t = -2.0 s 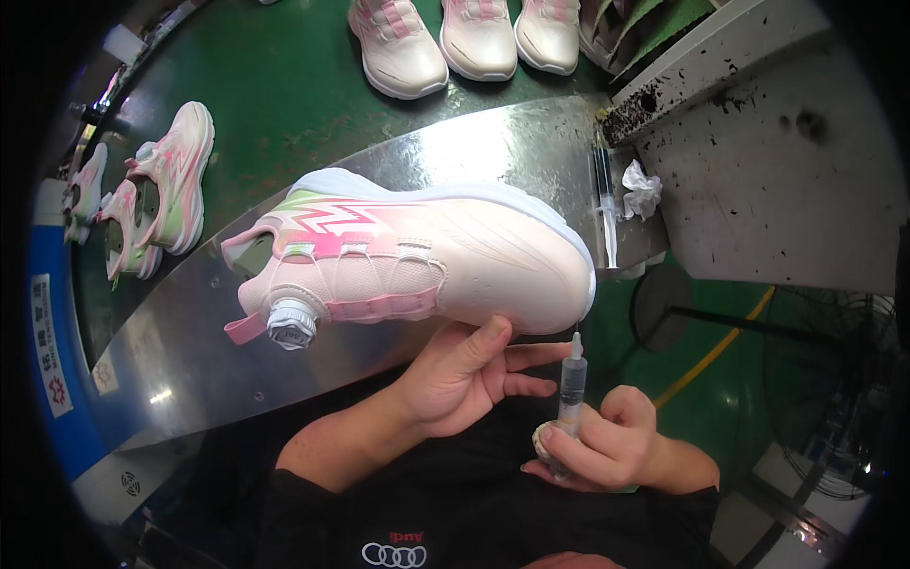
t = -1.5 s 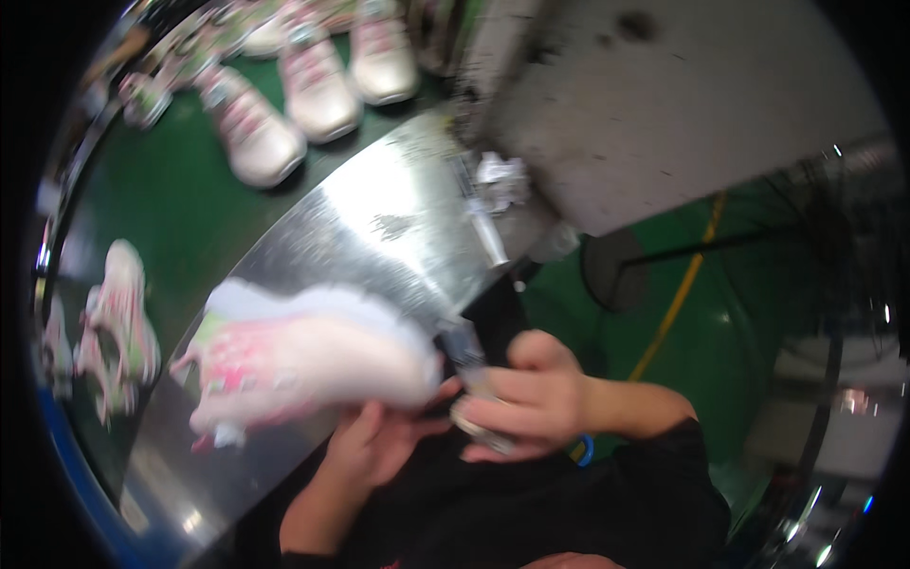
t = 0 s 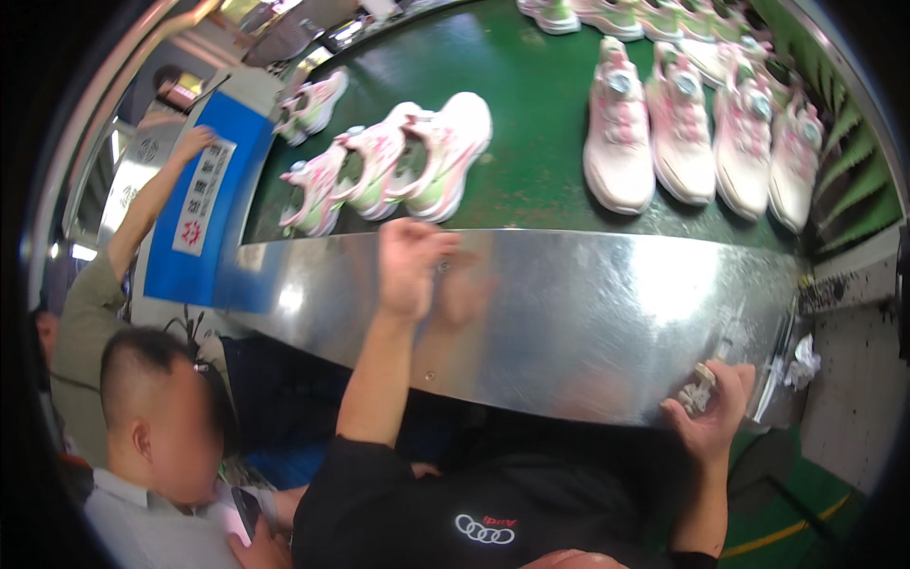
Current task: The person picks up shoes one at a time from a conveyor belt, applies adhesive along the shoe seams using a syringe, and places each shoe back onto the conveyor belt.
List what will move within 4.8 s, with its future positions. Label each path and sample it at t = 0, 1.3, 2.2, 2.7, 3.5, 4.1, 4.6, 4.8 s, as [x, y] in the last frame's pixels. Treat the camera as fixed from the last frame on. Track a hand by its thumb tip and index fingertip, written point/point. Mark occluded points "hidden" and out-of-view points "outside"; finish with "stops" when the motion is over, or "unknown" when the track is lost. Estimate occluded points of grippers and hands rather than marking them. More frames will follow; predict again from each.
glue syringe with wrapped plunger: [710, 373] [714, 374] [723, 408] [668, 418] [662, 415] [653, 396] [635, 429] [630, 443]
pink and white sneaker: [445, 154] [537, 285] [553, 344] [524, 381] [514, 364] [531, 327] [535, 316] [538, 313]
left hand: [429, 241]/[420, 224] [484, 198]/[494, 196] [511, 298]/[537, 219] [538, 387]/[553, 276] [524, 377]/[540, 265] [491, 279]/[530, 222] [465, 231]/[520, 206] [462, 218]/[525, 207]
right hand: [666, 400]/[708, 364] [667, 426]/[707, 381] [730, 557]/[740, 430] outside/[713, 477] outside/[700, 462] [701, 541]/[677, 432] [671, 547]/[650, 455] [657, 562]/[645, 474]

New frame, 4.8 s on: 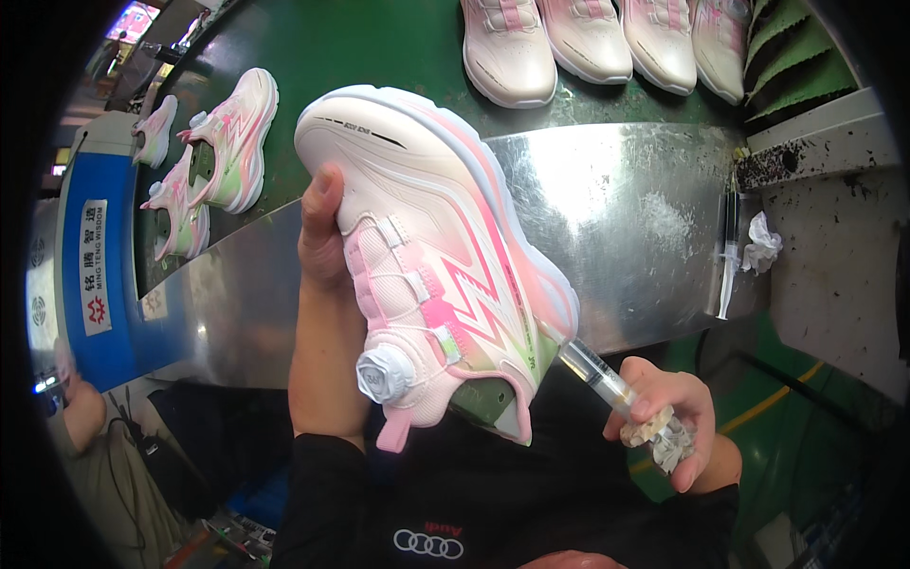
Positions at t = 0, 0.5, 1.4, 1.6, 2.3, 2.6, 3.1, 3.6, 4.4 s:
glue syringe with wrapped plunger: [601, 378] [603, 385] [570, 351] [554, 351] [562, 394] [602, 448] [674, 478] [672, 468] [654, 435]
pink and white sneaker: [434, 256] [436, 257] [402, 280] [393, 291] [454, 330] [471, 327] [515, 324] [548, 314] [559, 279]
left hand: [308, 170]/[387, 132] [316, 151]/[389, 122] [295, 297]/[325, 249] [310, 337]/[302, 282] [442, 459]/[464, 385] [492, 454]/[533, 398] [565, 419]/[601, 389] [611, 387]/[651, 358] [620, 345]/[667, 330]
right hand: [678, 502]/[632, 411] [665, 498]/[631, 419] [592, 466]/[587, 393] [571, 465]/[568, 395] [578, 514]/[573, 435] [613, 562]/[609, 497] outside/[674, 535] [618, 555]/[647, 522] [614, 487]/[629, 474]

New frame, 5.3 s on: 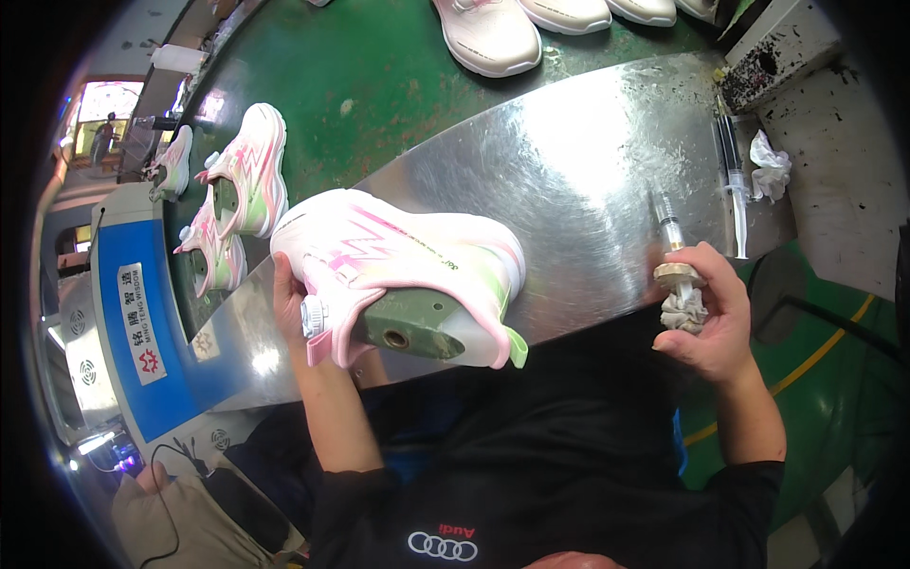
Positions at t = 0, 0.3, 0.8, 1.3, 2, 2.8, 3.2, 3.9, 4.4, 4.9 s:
glue syringe with wrapped plunger: [673, 239] [683, 237] [628, 347] [576, 338] [570, 341] [655, 203] [645, 204] [646, 203] [645, 205] [653, 207]
pink and white sneaker: [398, 277] [395, 293] [394, 307] [396, 308] [394, 309] [418, 319] [359, 76] [391, 36] stops
pink and white sneaker: [252, 171] [252, 171] [252, 171] [252, 171] [252, 171] [252, 171] [252, 171] [252, 171] [256, 165] [359, 286]
left hand: [280, 254]/[327, 228] [271, 261]/[317, 226] [270, 289]/[337, 264] [272, 285]/[340, 260] [271, 286]/[339, 258] [382, 429]/[405, 364] [345, 157]/[362, 137] [281, 229]/[277, 226] [257, 179]/[239, 169] [398, 410]/[324, 322]
right hand: [647, 347]/[668, 263] [673, 338]/[692, 244] [725, 482]/[670, 380] [693, 448]/[620, 365] [677, 447]/[611, 367] [640, 311]/[661, 231] [620, 306]/[644, 237] [619, 306]/[647, 235] [618, 290]/[644, 227] [630, 301]/[653, 235]

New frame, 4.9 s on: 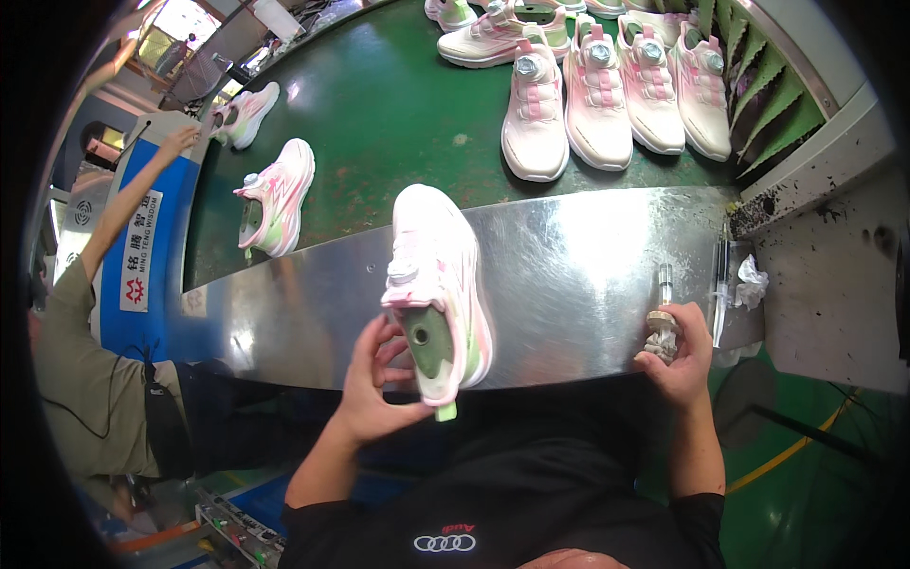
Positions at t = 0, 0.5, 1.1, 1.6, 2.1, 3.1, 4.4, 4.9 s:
glue syringe with wrapped plunger: [665, 293] [683, 326] [679, 315] [577, 325] [560, 319] [575, 319] [590, 390] [582, 381]
pink and white sneaker: [435, 292] [467, 271] [489, 301] [481, 328] [469, 329] [462, 293] [473, 293] [446, 308]
left hand: [430, 406]/[383, 313] [440, 190]/[428, 196] [464, 273]/[466, 201] [470, 343]/[470, 249] [464, 344]/[462, 248] [413, 259]/[427, 198] [394, 198]/[441, 190] [356, 226]/[398, 224]
right hand: [635, 356]/[661, 313] [669, 365]/[682, 318] [737, 444]/[707, 324] [737, 476]/[613, 366] [716, 471]/[597, 363] [665, 442]/[604, 352] [637, 488]/[607, 420] [617, 475]/[597, 411]

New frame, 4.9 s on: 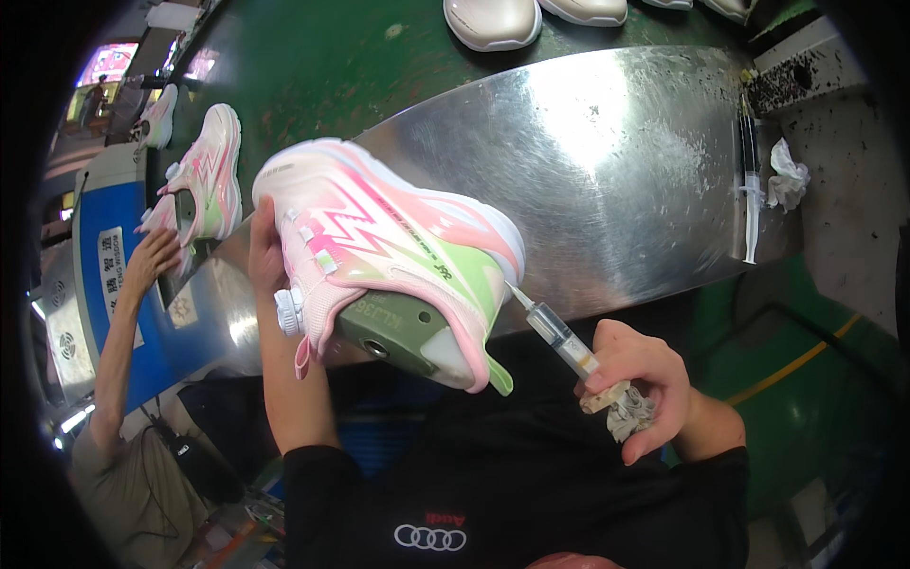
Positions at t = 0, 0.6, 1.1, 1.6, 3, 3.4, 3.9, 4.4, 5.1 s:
glue syringe with wrapped plunger: [564, 341] [529, 319] [534, 330] [547, 411] [654, 417] [650, 404] [726, 328] [704, 224] [712, 239]
pink and white sneaker: [387, 256] [382, 284] [421, 308] [435, 297] [497, 243] [507, 227] [464, 283] [464, 289] [471, 293]
left hand: [252, 200]/[308, 174] [302, 344]/[292, 297] [389, 420]/[401, 345] [453, 421]/[482, 346] [571, 317]/[640, 292] [571, 303]/[643, 285] [523, 389]/[572, 339] [521, 419]/[549, 386] [502, 383]/[530, 355]
right hand: [619, 469]/[588, 386] [562, 440]/[547, 369] [554, 457]/[545, 383] [574, 530]/[552, 458] [602, 487]/[615, 468] [606, 456]/[616, 447] [647, 434]/[696, 385] [677, 325]/[704, 245] [706, 336]/[725, 250]

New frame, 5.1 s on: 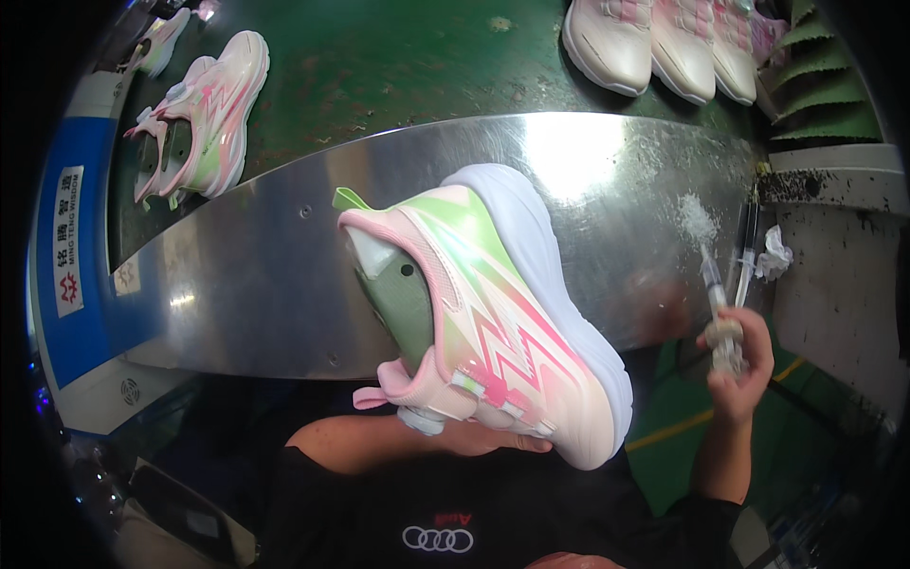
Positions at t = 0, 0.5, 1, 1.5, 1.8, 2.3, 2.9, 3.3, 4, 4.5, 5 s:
glue syringe with wrapped plunger: [718, 300] [632, 351] [603, 327] [604, 344] [619, 370] [627, 390] [732, 255] [703, 245] stops
pink and white sneaker: [486, 320] [490, 326] [490, 325] [491, 325] [484, 323] [472, 321] [456, 316] [445, 183] [546, 12] stops
pink and white sneaker: [216, 115] [216, 115] [216, 115] [216, 115] [216, 115] [216, 115] [216, 115] [216, 115] [216, 115] [240, 85] [427, 255]
left hand: [516, 414]/[540, 386] [512, 411]/[536, 381] [514, 401]/[537, 370] [512, 400]/[535, 368] [508, 405]/[531, 371] [498, 408]/[522, 371] [494, 447]/[519, 388] [379, 320]/[397, 241] [246, 171]/[231, 163] [256, 107]/[210, 84] [407, 375]/[337, 283]
right hand: [709, 378]/[722, 309] [747, 486]/[685, 395] [711, 495]/[641, 371] [719, 500]/[644, 392] [724, 508]/[663, 413] [717, 523]/[662, 430] [707, 324]/[726, 263] [656, 305]/[693, 261] stops

